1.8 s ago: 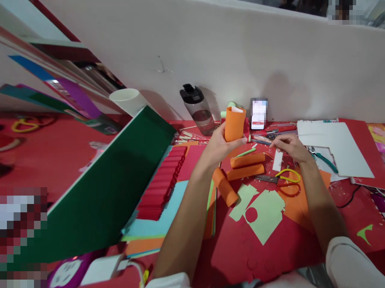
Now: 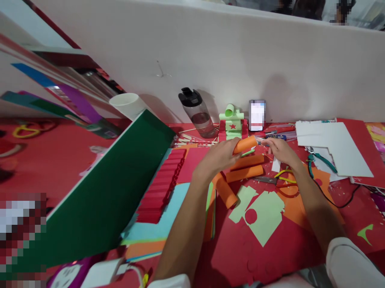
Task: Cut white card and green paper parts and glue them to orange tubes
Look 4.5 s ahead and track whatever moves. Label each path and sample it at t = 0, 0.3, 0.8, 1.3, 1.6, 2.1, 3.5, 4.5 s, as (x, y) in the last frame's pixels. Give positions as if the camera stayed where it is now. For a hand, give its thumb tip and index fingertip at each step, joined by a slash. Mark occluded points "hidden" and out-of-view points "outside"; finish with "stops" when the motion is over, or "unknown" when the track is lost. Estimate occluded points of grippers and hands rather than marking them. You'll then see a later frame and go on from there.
yellow-handled scissors: (277, 182) (277, 182) (277, 182) (277, 182) (278, 183) (285, 175) (267, 155) (268, 149)
left hand: (239, 153)/(242, 147) (241, 153)/(242, 140) (239, 155)/(240, 149) (242, 156)/(241, 150) (240, 157)/(242, 150) (237, 148)/(236, 137) (241, 149)/(240, 141) (243, 143)/(238, 133)
right hand: (266, 141)/(261, 146) (261, 147)/(266, 152) (272, 148)/(266, 147) unknown

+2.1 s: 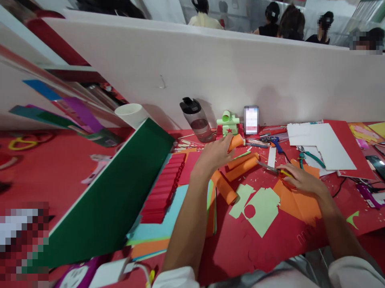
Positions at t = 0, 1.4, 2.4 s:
yellow-handled scissors: (279, 171) (261, 154) (261, 148)
right hand: (284, 178)/(276, 170) (257, 161)/(252, 152) (257, 160)/(255, 142)

